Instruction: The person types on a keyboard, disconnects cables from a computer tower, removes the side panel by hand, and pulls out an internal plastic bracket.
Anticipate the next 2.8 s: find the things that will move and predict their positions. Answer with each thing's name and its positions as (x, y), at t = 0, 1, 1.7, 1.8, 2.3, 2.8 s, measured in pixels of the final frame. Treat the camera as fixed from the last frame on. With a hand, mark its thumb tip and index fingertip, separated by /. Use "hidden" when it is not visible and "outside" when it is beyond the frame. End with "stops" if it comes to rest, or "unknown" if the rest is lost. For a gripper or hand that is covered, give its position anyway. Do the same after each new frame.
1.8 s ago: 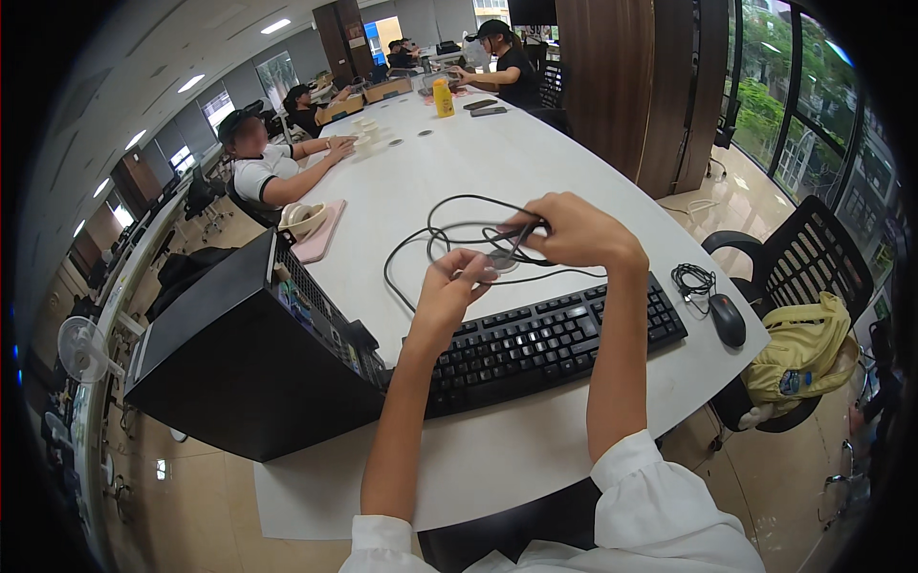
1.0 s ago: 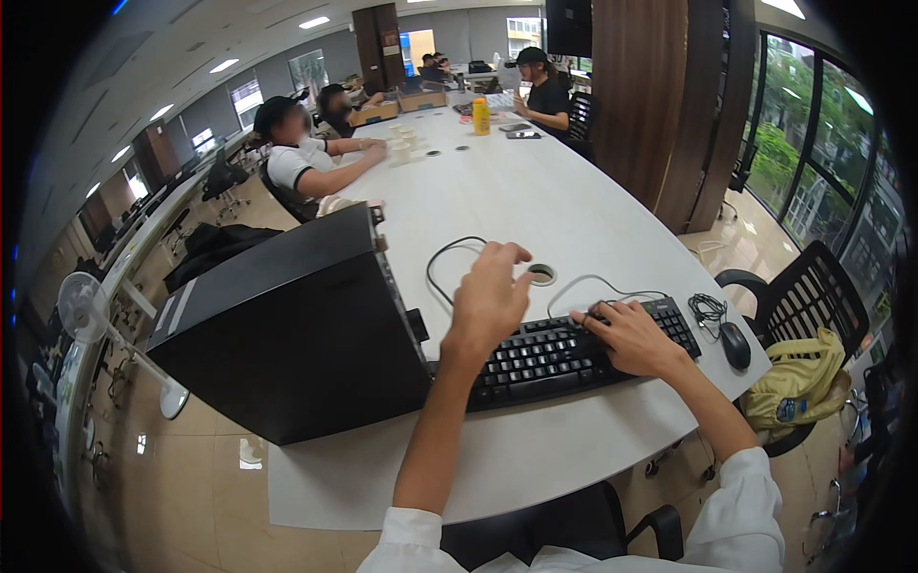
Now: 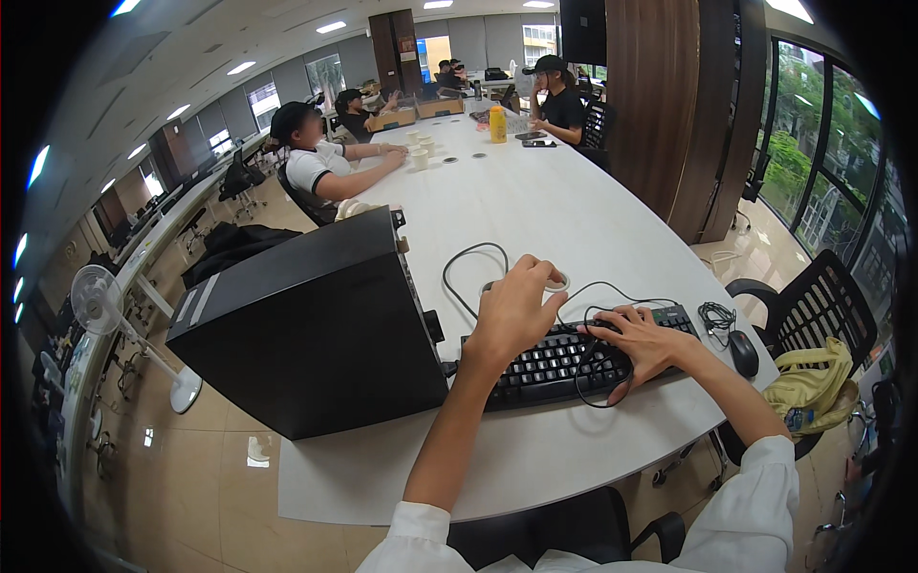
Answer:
black wired keyboard: (574, 361) (657, 325) (646, 276) (647, 267) stops
left hand: (562, 295)/(552, 283) (563, 281)/(555, 271) (554, 294)/(547, 282) (554, 300)/(546, 288) (566, 329)/(558, 311) (577, 348)/(569, 327)
right hand: (616, 409)/(586, 331) (633, 347)/(670, 303) (614, 276)/(654, 251) (616, 271)/(656, 247) (625, 279)/(661, 248) (647, 299)/(651, 288)

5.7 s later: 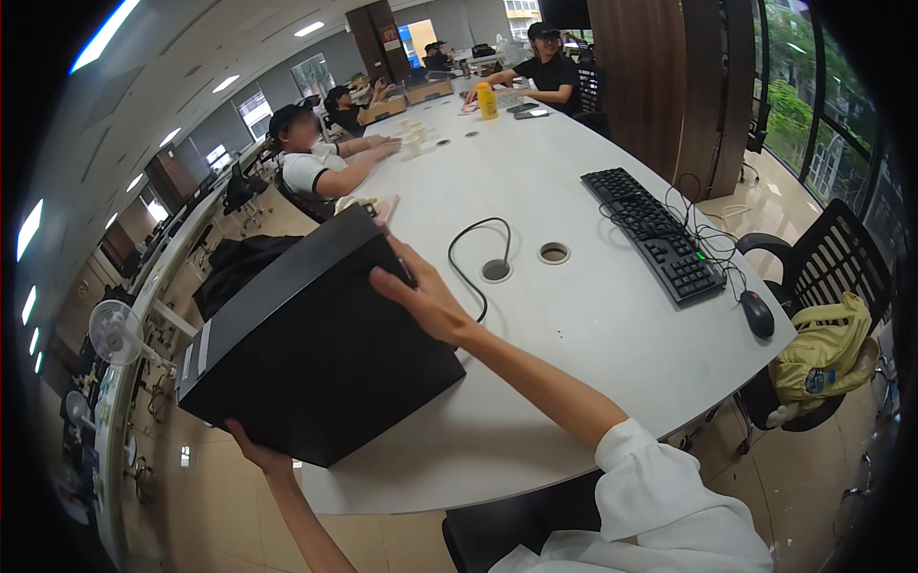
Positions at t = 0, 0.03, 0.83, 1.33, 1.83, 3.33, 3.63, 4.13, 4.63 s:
black computer tower: (318, 344) (319, 344) (387, 349) (466, 321) (465, 320) (503, 256) (505, 251) (497, 245) (496, 246)
computer side panel: hidden hidden hidden (417, 360) (423, 364) (508, 276) (511, 266) (506, 264) (502, 265)
left hand: (221, 416)/(236, 386) (223, 422)/(237, 392) (430, 457)/(348, 475) (596, 450)/(485, 458) (315, 272)/(316, 260) (383, 239)/(368, 220) (401, 232)/(322, 191) (488, 255)/(404, 196) (328, 239)/(370, 214)
right hand: (368, 275)/(377, 225) (370, 272)/(374, 225) (398, 215)/(391, 211) (415, 223)/(406, 217) (522, 479)/(563, 374) (645, 161)/(615, 136) (629, 148)/(608, 133) (625, 145)/(602, 135) (625, 141)/(601, 132)

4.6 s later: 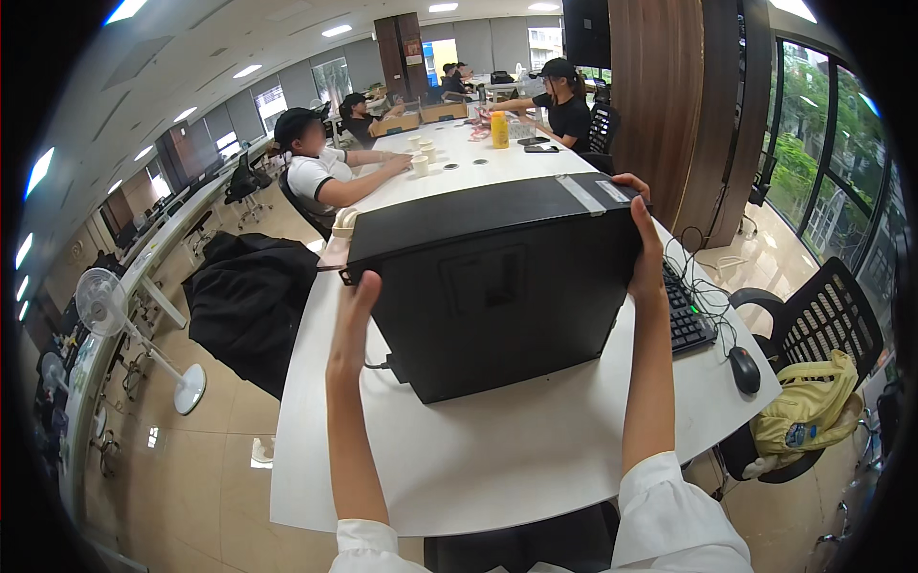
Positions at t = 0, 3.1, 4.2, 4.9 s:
black computer tower: (495, 284) (411, 303) (392, 301) (392, 301)
computer side panel: (499, 304) (414, 325) (396, 333) (401, 332)
left hand: (327, 256)/(372, 233) (334, 320)/(283, 251) (333, 333)/(289, 249) (330, 344)/(294, 260)

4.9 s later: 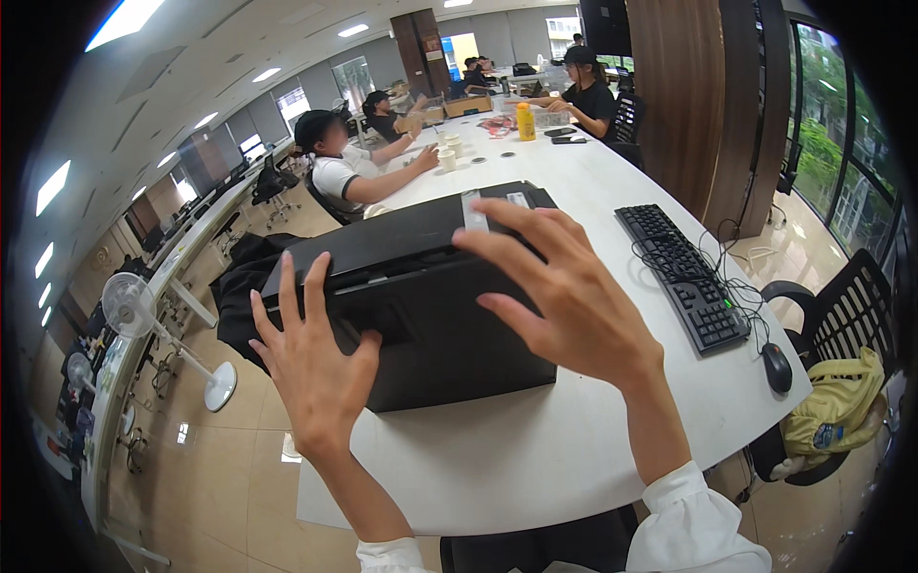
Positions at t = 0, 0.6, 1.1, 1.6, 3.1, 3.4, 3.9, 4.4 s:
computer side panel: (430, 332) (404, 392) (399, 429) (434, 464) (588, 437) (656, 456) (672, 452) (668, 428)
left hand: (358, 344)/(319, 262) (351, 390)/(241, 381) (345, 428)/(295, 424) (298, 474)/(306, 483) (555, 556)/outside (669, 554)/(663, 551) (619, 529)/(624, 484) (579, 513)/(567, 439)
right hand: (489, 303)/(465, 251) (510, 384)/(496, 347) (532, 428)/(522, 420) (548, 523)/(576, 511) (664, 413)/(680, 341) outside/(722, 477) (754, 451)/(761, 414) (743, 354)/(734, 342)

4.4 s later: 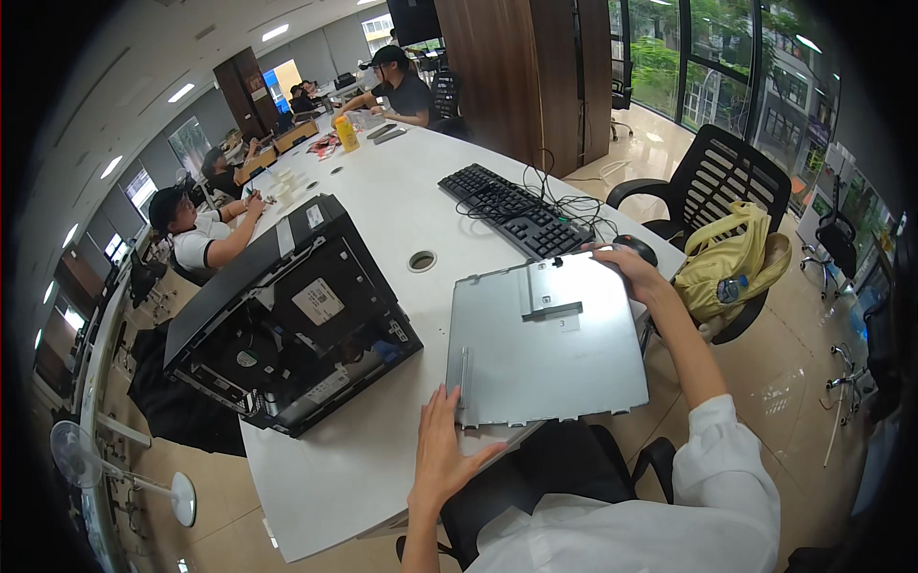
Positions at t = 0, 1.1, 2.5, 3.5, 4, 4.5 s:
computer side panel: (545, 344) (522, 360) (517, 323) (540, 324) (545, 326) (537, 320)
left hand: (504, 447)/(455, 389) (518, 449)/(496, 413) (527, 408)/(508, 369) (490, 411)/(463, 376) (479, 409)/(439, 379) (481, 411)/(450, 379)
right hand: (592, 254)/(581, 248) (570, 269)/(575, 276) (555, 289)/(549, 279) (720, 547)/(669, 533) (725, 530)/(675, 511) (783, 440)/(715, 428)

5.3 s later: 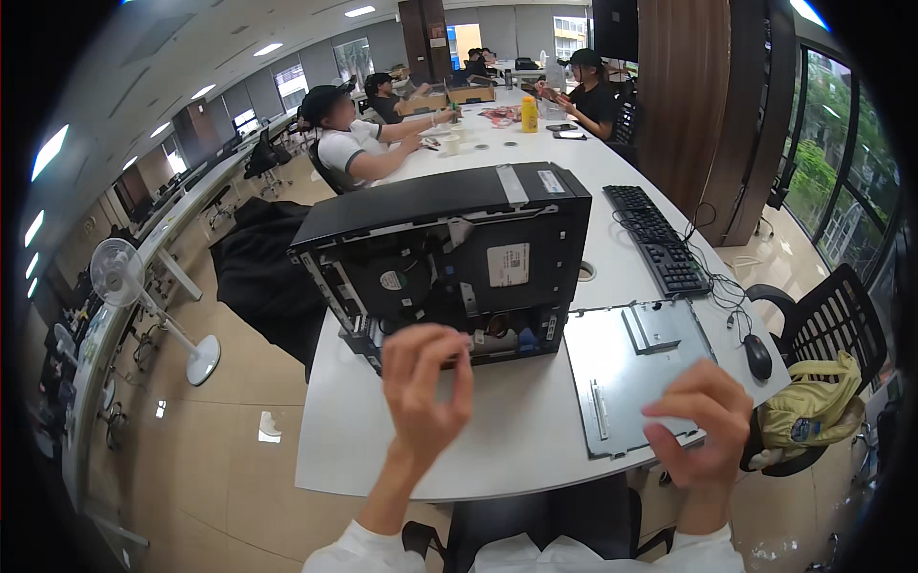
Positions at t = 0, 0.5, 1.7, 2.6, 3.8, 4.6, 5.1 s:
black plastic drive bracket with white label: (506, 265) (506, 265) (507, 265) (505, 264) (503, 265) (489, 271) (519, 282)
left hand: (474, 363)/(477, 348) (456, 276)/(425, 263) (488, 274)/(441, 258) (483, 276)/(440, 261) (489, 276)/(442, 269) (473, 287)/(434, 269) (490, 317)/(464, 306)
right hand: (642, 424)/(662, 411) (580, 248)/(579, 176) (561, 257)/(559, 188) (554, 259)/(559, 187) (549, 257)/(560, 186) (534, 258)/(566, 189) (555, 291)/(568, 197)

